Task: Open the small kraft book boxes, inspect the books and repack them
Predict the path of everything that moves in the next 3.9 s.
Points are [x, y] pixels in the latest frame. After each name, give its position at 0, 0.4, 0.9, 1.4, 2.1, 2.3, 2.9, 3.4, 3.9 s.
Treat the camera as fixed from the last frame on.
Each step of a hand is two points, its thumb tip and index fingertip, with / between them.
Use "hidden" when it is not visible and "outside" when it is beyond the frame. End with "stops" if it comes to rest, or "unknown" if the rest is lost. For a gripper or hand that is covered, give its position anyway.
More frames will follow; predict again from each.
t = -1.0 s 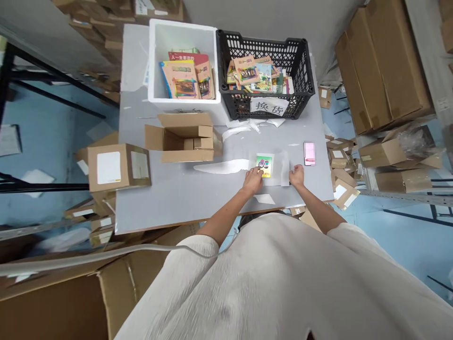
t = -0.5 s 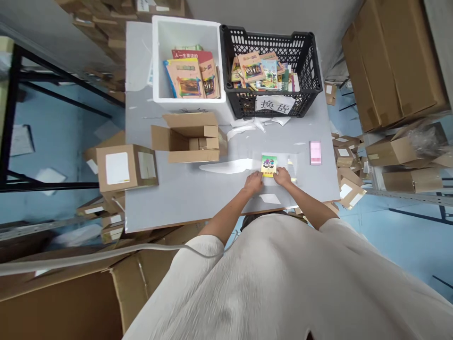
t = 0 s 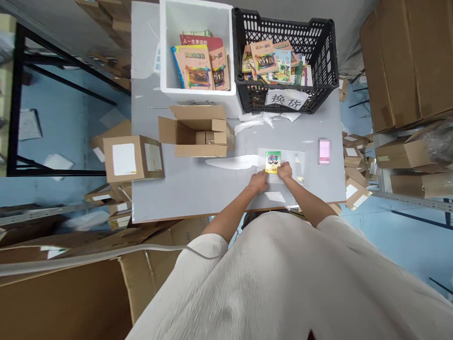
small yellow and green book: [273, 161] [266, 165] [247, 171] [244, 172] stops
white foam wrapping sheet: [289, 161] [289, 161] [281, 165] [283, 165] [268, 165] [273, 169] [254, 156] [203, 139] [204, 139]
left hand: [266, 184]/[269, 175] [258, 169]/[262, 160] [239, 177]/[242, 176] [241, 179]/[244, 175] [261, 165]/[267, 162] [264, 169]/[271, 166] [250, 162]/[250, 144] [199, 137]/[200, 136] [201, 137]/[203, 137]
right hand: [279, 169]/[280, 165] [273, 163]/[268, 162] [277, 167]/[280, 161] [281, 172]/[281, 169] [274, 161]/[276, 154] [273, 163]/[272, 161] [254, 154]/[253, 154] [211, 144]/[212, 130] [211, 155]/[203, 151]

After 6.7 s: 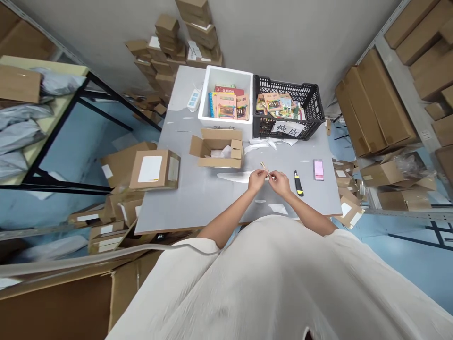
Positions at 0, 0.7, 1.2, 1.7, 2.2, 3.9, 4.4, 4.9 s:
small yellow and green book: [265, 171] [267, 169] [256, 165] [246, 154] [246, 114] [240, 108] stops
open kraft box with flaps: [219, 149] [219, 149] [219, 149] [219, 149] [220, 150] [229, 154] [230, 154] [234, 160]
left hand: [267, 170]/[265, 173] [260, 168]/[257, 170] [254, 161]/[255, 167] [240, 155]/[241, 156] [233, 144]/[235, 138] [207, 167]/[210, 158] [209, 165]/[205, 158] [212, 177]/[210, 175]
right hand: [270, 177]/[268, 177] [270, 171]/[271, 172] [264, 172]/[263, 167] [252, 162]/[257, 164] [251, 123]/[253, 126] [241, 152]/[242, 150] [244, 152]/[243, 156] [248, 167]/[253, 161]

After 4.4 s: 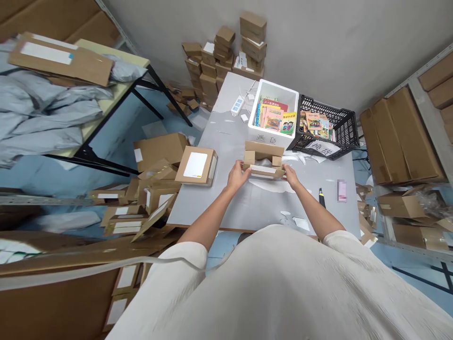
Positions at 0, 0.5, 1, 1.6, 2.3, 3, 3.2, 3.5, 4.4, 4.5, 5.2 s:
open kraft box with flaps: [263, 161] [268, 167] [233, 174] [131, 189] [156, 219] stops
taped kraft box with white labels: [197, 166] [197, 166] [197, 166] [197, 166] [196, 167] [203, 170] [215, 170] [239, 172] [281, 183] [281, 183] [279, 187]
left hand: [249, 169]/[245, 163] [254, 183]/[253, 180] [214, 206]/[210, 198] [78, 254]/[59, 250] [166, 202]/[168, 190] [198, 193]/[197, 181] [211, 196]/[208, 183] [234, 198]/[232, 183] [272, 202]/[271, 193] [273, 202]/[275, 198] [270, 198]/[269, 186]
right hand: [283, 163]/[279, 166] [287, 178]/[289, 173] [258, 191]/[259, 181] [142, 211]/[145, 189] [196, 187]/[198, 181] [205, 190]/[208, 183] [217, 190]/[222, 183] [241, 193]/[244, 187] [289, 193]/[287, 187] [287, 186]/[286, 177] [292, 193]/[292, 186]

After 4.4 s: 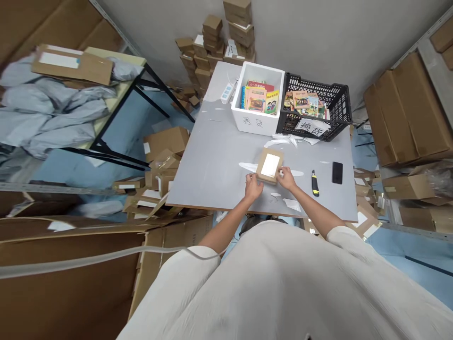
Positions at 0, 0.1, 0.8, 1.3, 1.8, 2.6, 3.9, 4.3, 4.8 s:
left hand: [260, 184]/[259, 176] [261, 185]/[263, 181] [257, 181]/[258, 169] [259, 170]/[256, 159] [257, 171]/[253, 169] [258, 170]/[254, 163] [260, 171]/[257, 164] [260, 172]/[262, 165] [256, 163]/[253, 156]
right hand: [277, 176]/[276, 170] [275, 169]/[275, 160] [281, 176]/[282, 170] [282, 170]/[286, 163] [285, 173]/[286, 176] [287, 170]/[291, 165] [288, 173]/[290, 172] [288, 172]/[290, 172] [267, 164]/[267, 162]

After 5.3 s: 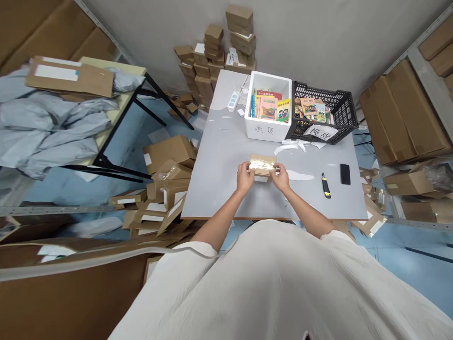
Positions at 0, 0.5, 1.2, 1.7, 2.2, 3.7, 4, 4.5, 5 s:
taped kraft box with white labels: [262, 167] [289, 168] [291, 166] [281, 172] [282, 170] [278, 173] stops
black and yellow utility knife: [326, 186] [326, 186] [326, 186] [326, 186] [325, 183] [284, 171] [282, 171] stops
left hand: [253, 169]/[252, 164] [279, 171]/[279, 166] [298, 171]/[292, 166] [268, 174]/[266, 169] [277, 181]/[278, 173] [276, 193]/[281, 179] stops
right hand: [271, 171]/[273, 167] [299, 172]/[298, 167] [308, 170]/[304, 168] [307, 180]/[304, 179] [323, 189]/[326, 185] [286, 173]/[284, 172] stops

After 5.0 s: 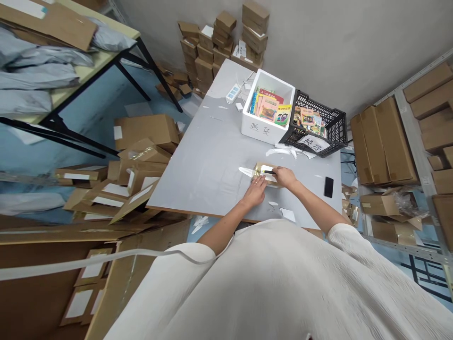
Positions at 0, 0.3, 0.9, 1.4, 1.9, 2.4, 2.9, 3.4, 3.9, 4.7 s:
black and yellow utility knife: [270, 172] [274, 173] [297, 180] [303, 184] [302, 183] [294, 179] [298, 187] [301, 184] [295, 187] [297, 184]
left hand: [261, 194]/[269, 181] [261, 192]/[268, 181] [262, 190]/[267, 180] [274, 187]/[277, 179] [274, 185]/[276, 178] [272, 186]/[277, 179] [273, 185]/[276, 179] [275, 179]/[279, 170] [274, 176]/[278, 170] [271, 177]/[277, 169]
right hand: [274, 175]/[273, 174] [277, 176]/[275, 175] [301, 182]/[299, 183] [304, 188]/[302, 188] [300, 187]/[298, 186] [296, 179]/[292, 179] [293, 189]/[292, 190] [299, 186]/[297, 187] [295, 192]/[292, 184] [299, 188]/[297, 181]

